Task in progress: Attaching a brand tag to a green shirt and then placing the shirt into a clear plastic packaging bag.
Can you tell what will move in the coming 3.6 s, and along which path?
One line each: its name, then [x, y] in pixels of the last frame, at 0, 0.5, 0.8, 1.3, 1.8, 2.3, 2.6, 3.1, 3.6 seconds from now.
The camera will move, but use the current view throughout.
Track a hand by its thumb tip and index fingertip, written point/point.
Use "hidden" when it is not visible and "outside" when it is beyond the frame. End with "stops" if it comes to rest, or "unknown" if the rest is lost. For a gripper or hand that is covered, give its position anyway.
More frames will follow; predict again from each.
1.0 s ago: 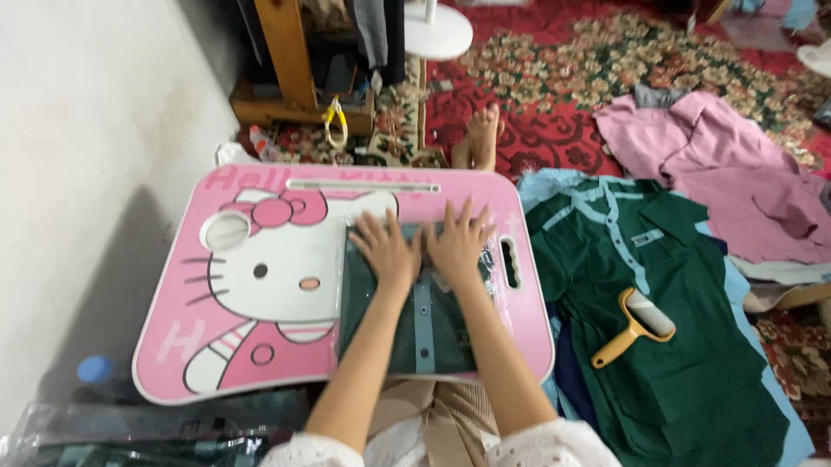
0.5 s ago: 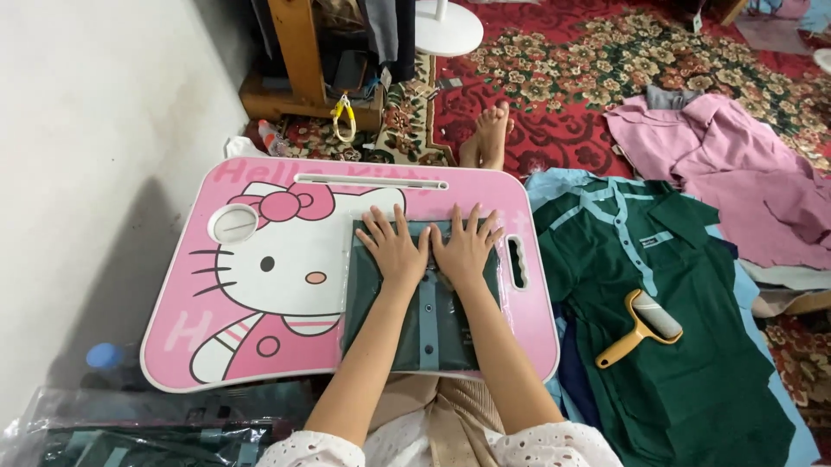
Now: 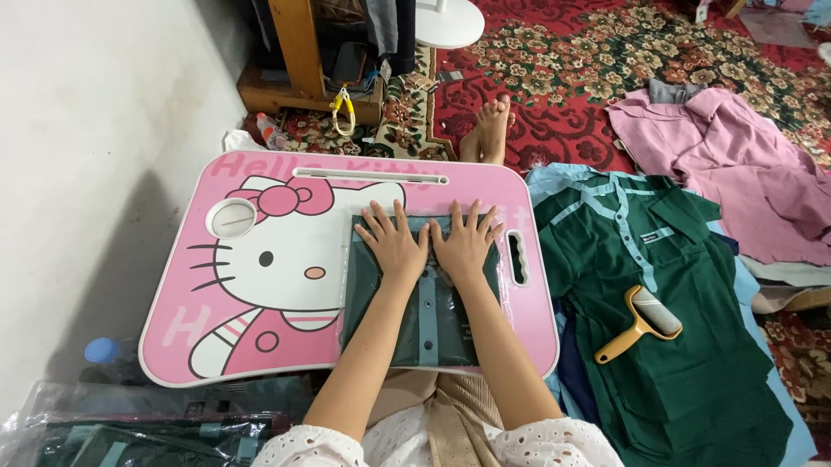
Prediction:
folded green shirt in clear plastic bag: [422, 292] [422, 291] [417, 290] [376, 294] [341, 350] outside outside outside outside
left hand: [425, 223]/[394, 200] [427, 225]/[395, 203] [421, 227]/[390, 203] [340, 266]/[302, 242] [252, 326]/[194, 313] outside outside [68, 410]/[13, 419] outside
right hand: [430, 222]/[456, 202] [430, 223]/[456, 204] [426, 221]/[451, 202] [368, 226]/[388, 199] [288, 286]/[296, 245] [173, 424]/[146, 368] outside outside outside

